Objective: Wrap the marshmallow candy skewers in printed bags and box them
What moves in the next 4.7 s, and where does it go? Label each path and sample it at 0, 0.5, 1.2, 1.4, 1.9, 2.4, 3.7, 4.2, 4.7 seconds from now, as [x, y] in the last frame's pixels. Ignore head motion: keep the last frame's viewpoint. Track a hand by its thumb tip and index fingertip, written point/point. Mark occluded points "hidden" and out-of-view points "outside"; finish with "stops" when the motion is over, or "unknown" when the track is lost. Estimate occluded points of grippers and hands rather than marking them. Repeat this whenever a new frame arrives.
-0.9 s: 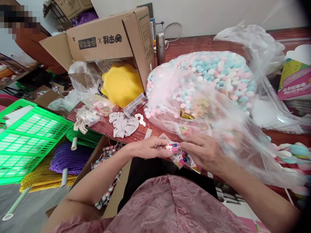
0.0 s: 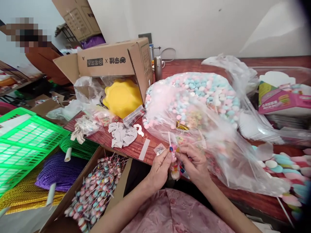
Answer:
pink and white marshmallow skewer: [174, 166] [172, 161] [168, 174] [156, 184] [163, 168] [169, 162] [160, 164] [167, 157] [170, 159]
printed clear candy bag: [174, 166] [173, 163] [168, 174] [155, 185] [163, 168] [169, 163] [159, 166] [167, 158] [170, 159]
gold twist tie: hidden hidden hidden hidden hidden hidden [190, 126] [175, 159] [178, 158]
left hand: [173, 152]/[178, 156] [174, 154]/[179, 160] [180, 177]/[170, 182] [174, 175]/[166, 180] [171, 165]/[169, 173] [177, 149]/[174, 157] [167, 149]/[164, 159] [169, 154]/[172, 160] [173, 159]/[171, 167]
right hand: [177, 153]/[176, 157] [176, 152]/[172, 152] [183, 169]/[179, 172] [182, 173]/[170, 169] [184, 143]/[184, 149] [191, 131]/[189, 134] [195, 130]/[192, 133] [175, 156]/[165, 151] [178, 157]/[172, 153]

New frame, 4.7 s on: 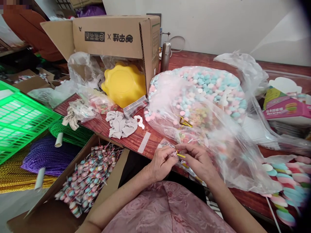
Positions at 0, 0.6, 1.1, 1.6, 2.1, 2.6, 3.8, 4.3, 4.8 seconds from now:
pink and white marshmallow skewer: [173, 155] [173, 155] [175, 158] [172, 179] [165, 193] [168, 168] [182, 146] [154, 182] hidden
printed clear candy bag: [173, 156] [173, 156] [175, 159] [171, 179] [164, 193] [167, 167] [184, 140] [153, 184] hidden
gold twist tie: [181, 155] [178, 150] [180, 153] [181, 166] [179, 186] hidden [175, 161] hidden hidden
left hand: [176, 156]/[173, 164] [178, 150]/[174, 161] [182, 156]/[181, 161] [189, 174]/[182, 179] [180, 204]/[180, 201] [168, 175]/[163, 168] [182, 152]/[181, 149] [167, 176]/[161, 180] [140, 162]/[147, 158]
right hand: [181, 154]/[174, 150] [181, 155]/[183, 154] [181, 158]/[181, 159] [187, 170]/[187, 176] [188, 194]/[178, 195] [182, 176]/[179, 180] [182, 165]/[173, 163] [159, 171]/[162, 174] [188, 175]/[182, 178]

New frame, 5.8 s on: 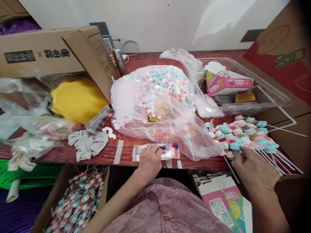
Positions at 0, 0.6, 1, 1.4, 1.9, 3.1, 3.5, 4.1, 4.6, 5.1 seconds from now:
blue and pink marshmallow skewer: hidden hidden [201, 136] [181, 138] [177, 143] [179, 151] [175, 151] [169, 156] [165, 155] [156, 158]
left hand: [158, 154]/[160, 155] [151, 152]/[155, 154] [149, 153]/[152, 153] [148, 148]/[149, 154] [146, 153]/[148, 157] [149, 154]/[150, 155] [148, 154]/[149, 155] [147, 157]/[149, 158] [148, 156]/[150, 151] [149, 160]/[147, 158]

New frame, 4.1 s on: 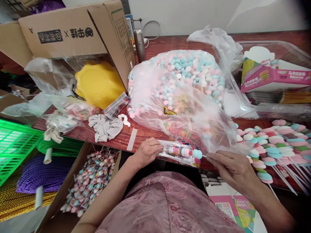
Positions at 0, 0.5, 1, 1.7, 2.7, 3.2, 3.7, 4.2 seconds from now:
blue and pink marshmallow skewer: [186, 152] [182, 151] [172, 152] [167, 149] [165, 151] [162, 152] [161, 152] [163, 147]
printed clear candy bag: [178, 151] [178, 150] [175, 149] [173, 148] [172, 148] [171, 149] [164, 149] [168, 149]
left hand: [162, 149]/[163, 150] [163, 148]/[166, 144] [163, 152]/[161, 150] [162, 148]/[160, 147] [159, 149]/[158, 148] [170, 160]/[165, 155] [173, 163]/[170, 155] [164, 154]/[159, 150]
right hand: [214, 159]/[206, 158] [205, 158]/[199, 158] [198, 160]/[188, 158] [190, 157]/[184, 157] [187, 159]/[182, 162] [181, 157]/[176, 157] [171, 153]/[171, 154] [182, 143]/[179, 148]

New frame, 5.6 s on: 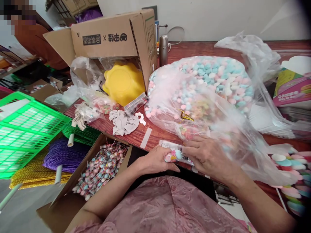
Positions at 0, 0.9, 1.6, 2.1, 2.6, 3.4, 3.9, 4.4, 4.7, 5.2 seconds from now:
blue and pink marshmallow skewer: [173, 156] [164, 151] [160, 155] [161, 155] [164, 156] [162, 156] [165, 158] stops
printed clear candy bag: [175, 153] [170, 151] [165, 152] [166, 150] [169, 150] [172, 151] [174, 152] [173, 153] stops
left hand: [180, 172]/[174, 163] [161, 153]/[160, 150] [167, 166]/[160, 156] [169, 164]/[161, 157] [162, 158]/[162, 156] [161, 155]/[160, 155] [163, 158]/[160, 157] [170, 165]/[162, 159] [169, 164]/[163, 160] [177, 168]/[166, 160]
right hand: [190, 150]/[189, 158] [185, 149]/[182, 153] [174, 155]/[175, 161] [174, 157]/[173, 162] [181, 156]/[178, 161] [176, 160]/[176, 165] [184, 161]/[181, 166] [178, 165]/[174, 163] [179, 167]/[175, 169] [184, 155]/[179, 157]

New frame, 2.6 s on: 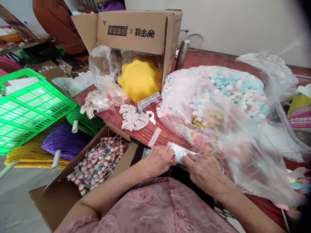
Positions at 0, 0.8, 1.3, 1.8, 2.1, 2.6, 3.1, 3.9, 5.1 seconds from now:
blue and pink marshmallow skewer: [173, 158] [172, 157] [176, 160] [174, 160] [174, 162] [176, 160] [171, 168] [174, 169] [161, 177]
printed clear candy bag: [179, 153] [183, 155] [185, 156] [184, 157] [186, 158] [185, 159] [175, 165] [174, 169] [161, 177]
left hand: [171, 160]/[170, 158] [170, 157]/[169, 157] [172, 160]/[168, 158] [178, 168]/[170, 161] [177, 167]/[171, 162] [187, 172]/[175, 163] [189, 163]/[183, 170] [180, 154]/[176, 164] [182, 169]/[173, 174]
right hand: [192, 161]/[188, 165] [190, 164]/[187, 169] [198, 167]/[194, 171] [191, 169]/[186, 167] [192, 172]/[186, 173] [199, 161]/[193, 162] [201, 159]/[195, 162] [183, 154]/[177, 156] [187, 166]/[176, 160]

